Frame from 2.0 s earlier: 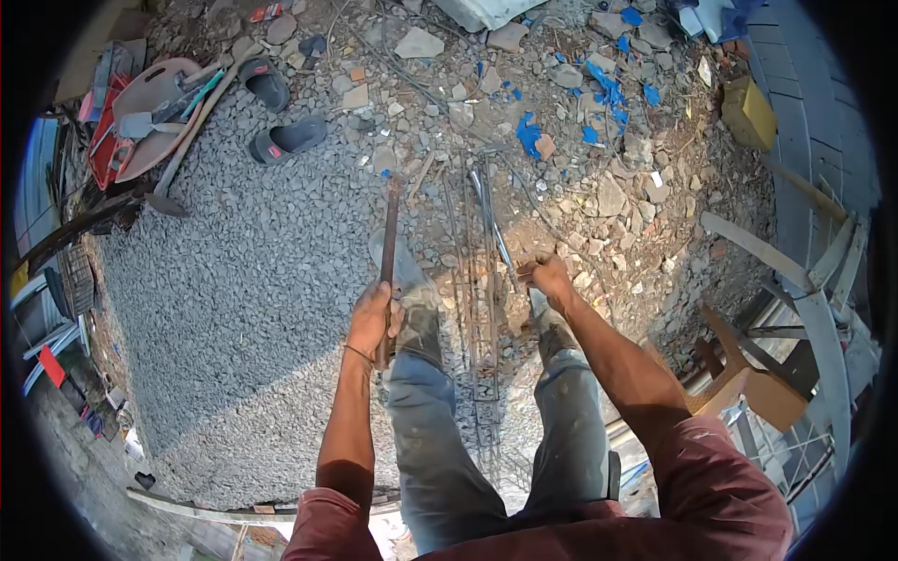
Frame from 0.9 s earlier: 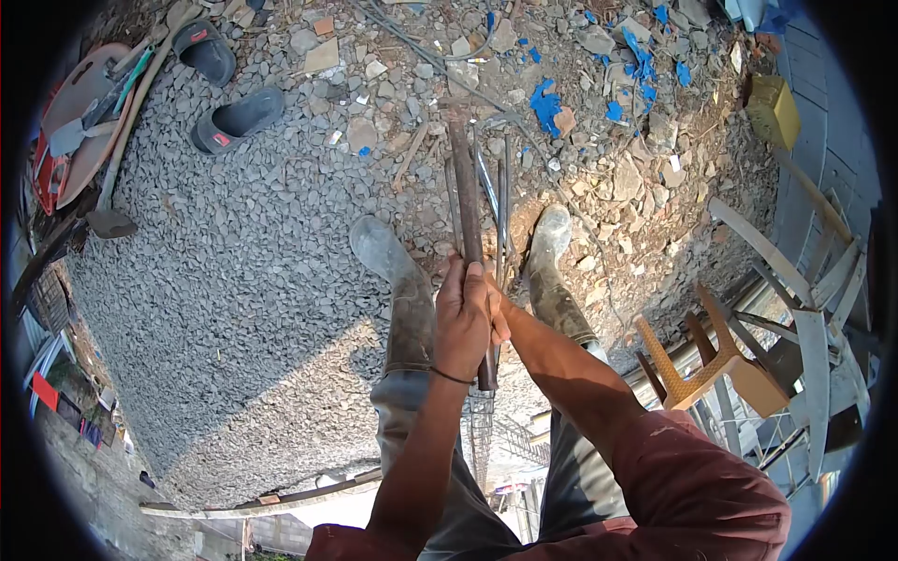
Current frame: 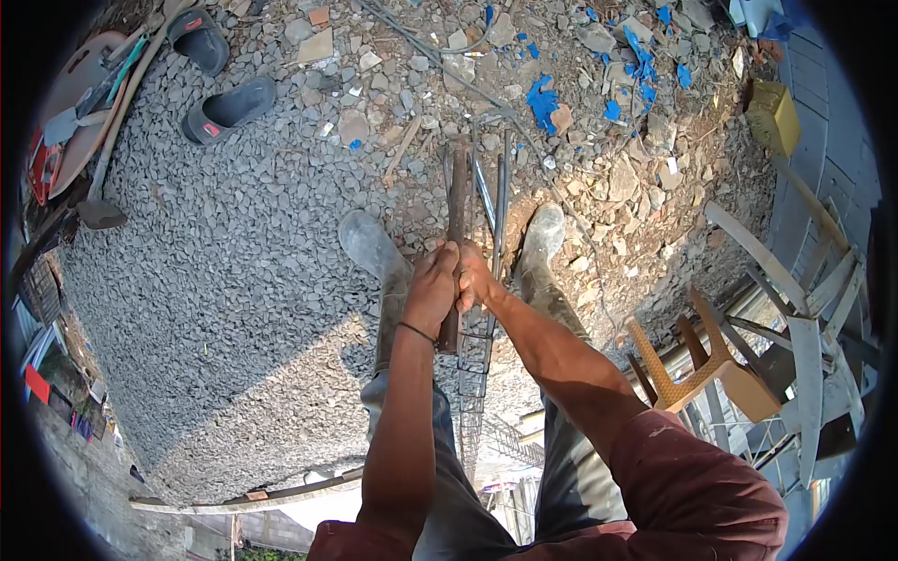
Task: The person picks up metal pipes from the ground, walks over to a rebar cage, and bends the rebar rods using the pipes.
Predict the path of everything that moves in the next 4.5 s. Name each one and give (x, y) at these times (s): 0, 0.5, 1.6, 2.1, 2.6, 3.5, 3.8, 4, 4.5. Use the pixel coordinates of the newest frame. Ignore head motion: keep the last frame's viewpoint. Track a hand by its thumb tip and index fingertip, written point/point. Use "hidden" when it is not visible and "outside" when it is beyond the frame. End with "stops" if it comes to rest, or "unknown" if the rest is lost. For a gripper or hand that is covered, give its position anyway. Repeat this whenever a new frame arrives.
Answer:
rusty brown pipe: (455, 245) (439, 252) (431, 240) (430, 239) (437, 240) (512, 233) stops
shiny chrome pipe: (487, 201) (487, 201) (485, 197) (570, 143) (519, 231) (525, 217) (519, 220) stops
long rebar cage: (474, 365) (472, 362) (475, 333) (475, 333) (475, 333) (499, 351) (502, 357) (505, 357) (495, 357)
left hand: (453, 239)/(471, 251) (435, 241)/(456, 251) (429, 227)/(448, 238) (429, 226)/(448, 238) (441, 226)/(454, 240) (516, 213)/(525, 226) (508, 216)/(516, 229) (510, 216)/(515, 229) (515, 226)/(520, 235)
right hand: (446, 254)/(438, 253) (442, 256)/(444, 250) (500, 227)/(506, 225) (551, 146)/(554, 150) (479, 261)/(489, 267) (507, 244)/(511, 239) stops

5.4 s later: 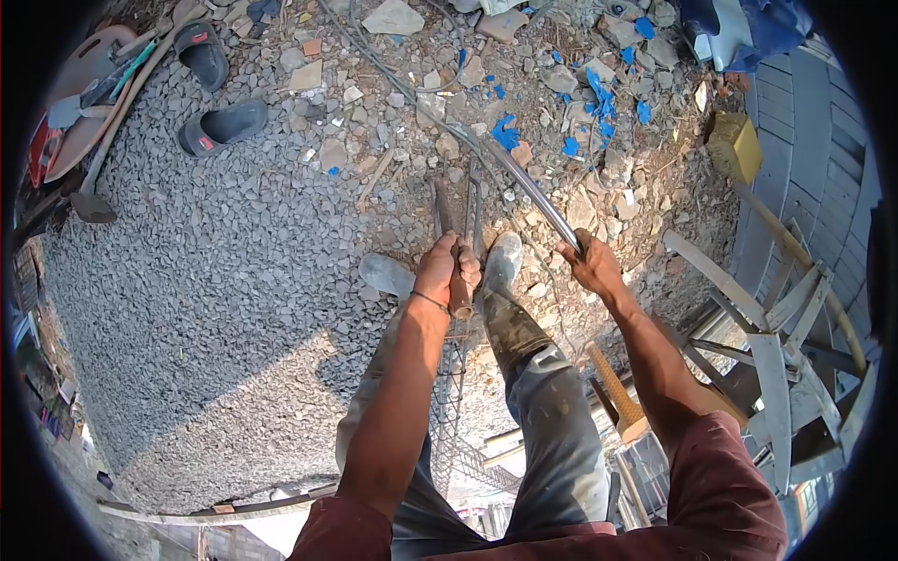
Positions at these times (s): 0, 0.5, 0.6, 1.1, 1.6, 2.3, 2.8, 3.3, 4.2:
rusty brown pipe: (452, 250) (466, 234) (469, 232) (472, 231) (465, 236) (466, 257) (465, 256) (452, 256) (451, 250)
shiny chrome pipe: (544, 208) (571, 125) (591, 129) (598, 96) stops
grey stone chunk: (617, 165) (617, 165) (617, 165) (617, 165) (620, 170) (504, 205) (491, 205) (470, 240) (480, 242)
left hand: (451, 225)/(460, 240) (462, 226)/(476, 235) (463, 223)/(478, 233) (466, 225)/(483, 232) (465, 225)/(477, 236) (459, 248)/(475, 254) (459, 251)/(477, 258) (447, 252)/(465, 258) (440, 248)/(460, 254)
right hand: (559, 242)/(572, 244) (585, 165)/(591, 164) (599, 166)/(605, 159) (605, 158)/(638, 157) (605, 164)/(638, 174) (511, 222)/(522, 192) (501, 218)/(504, 190) (475, 246)/(469, 227) (486, 234)/(488, 231)

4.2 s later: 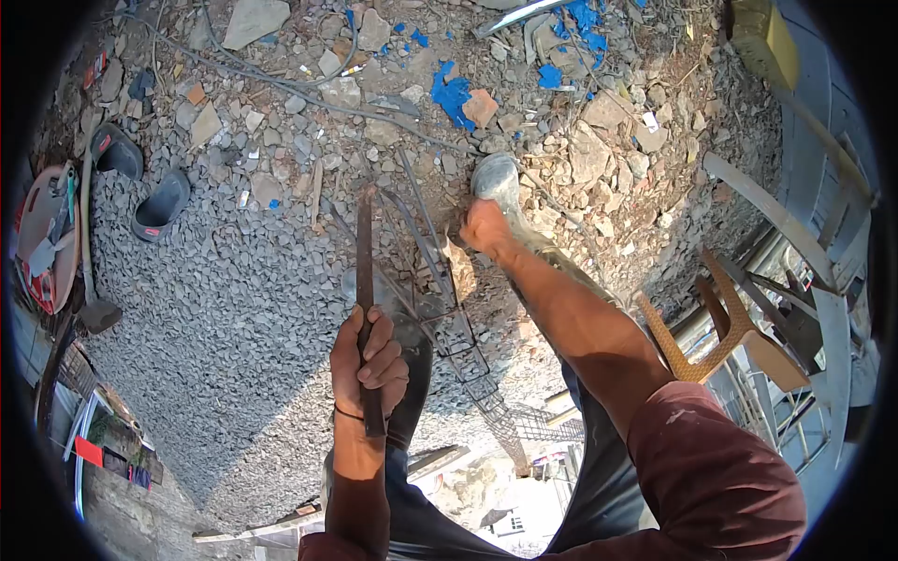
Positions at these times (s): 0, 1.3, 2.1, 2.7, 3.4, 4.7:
rusty brown pipe: (366, 309) (350, 326) stops
shiny chrome pipe: (540, 7) (382, 160) (321, 32) (325, 45) (325, 51) (321, 75)
left hand: (355, 307)/(376, 314) (342, 302)/(358, 318) (344, 305)/(358, 318) (344, 304)/(357, 328) (344, 305)/(360, 324) (339, 302)/(353, 320)
right hand: (465, 220)/(468, 214) (296, 130)/(329, 141) (282, 25)/(293, 20) (276, 28)/(296, 16) (280, 34)/(294, 23) (277, 61)/(289, 56)

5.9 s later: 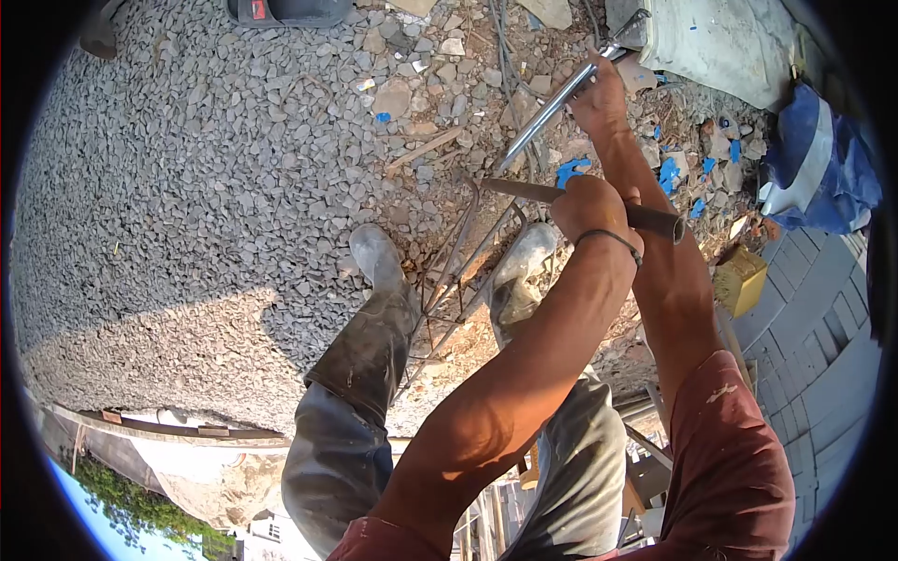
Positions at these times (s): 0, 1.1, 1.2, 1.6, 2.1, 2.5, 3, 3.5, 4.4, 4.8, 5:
rusty brown pipe: (582, 205) (584, 210) (582, 205) (575, 210) (564, 225) (573, 217) (558, 207) (538, 240) (475, 268) (480, 268) (489, 270)
shiny chrome pipe: (564, 95) (572, 93) (572, 93) (574, 97) (620, 204) (621, 160) (573, 168) (565, 262) (482, 330) (474, 330) (482, 332)
left hand: (588, 180)/(580, 182) (579, 185)/(596, 192) (579, 179)/(595, 187) (587, 185)/(586, 194) (579, 201)/(573, 201) (586, 190)/(584, 188) (567, 182)/(570, 187) (543, 215)/(543, 217) (511, 234)/(488, 248) (510, 242)/(488, 251) (519, 245)/(503, 254)
right hand: (595, 47)/(583, 54) (649, 6)/(615, 4) (648, 8)/(624, 9) (654, 5)/(642, 17) (761, 195)/(729, 210) (723, 130)/(700, 140) (637, 167)/(653, 190) (597, 291)/(621, 298) (441, 348)/(466, 344) (440, 361)/(471, 350) (451, 374)/(477, 356)

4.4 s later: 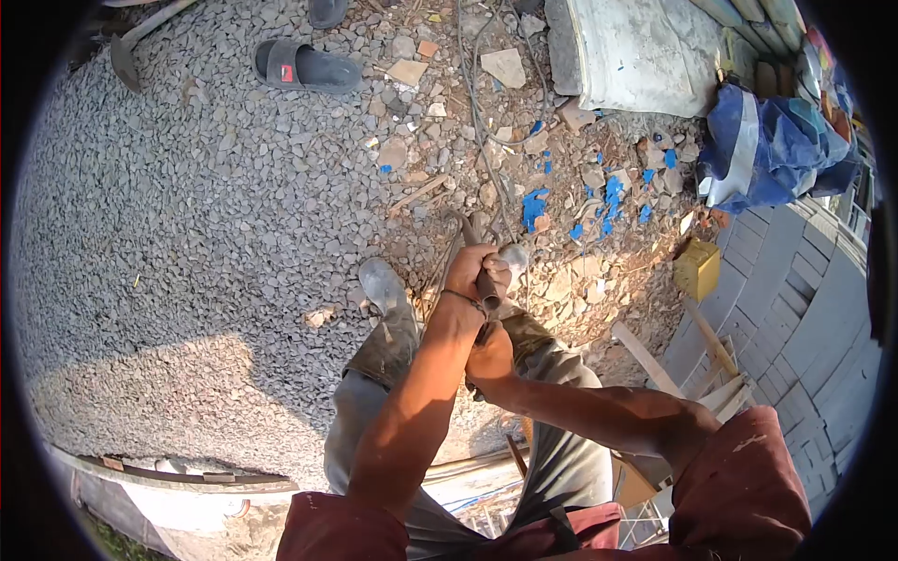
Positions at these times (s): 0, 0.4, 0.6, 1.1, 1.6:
rusty brown pipe: (478, 266) (481, 267) (487, 268) (489, 268) (511, 282)
shiny chrome pipe: (485, 316) (479, 319) (485, 319) (595, 278) (535, 313)
left hand: (499, 242)/(486, 252) (498, 248)/(486, 255) (504, 250)/(495, 256) (504, 246)/(498, 254) (522, 271)/(524, 276)
right hand: (458, 332)/(474, 329) (457, 345)/(478, 336) (467, 354)/(483, 340) (595, 328)/(595, 332) (513, 341)/(512, 343)

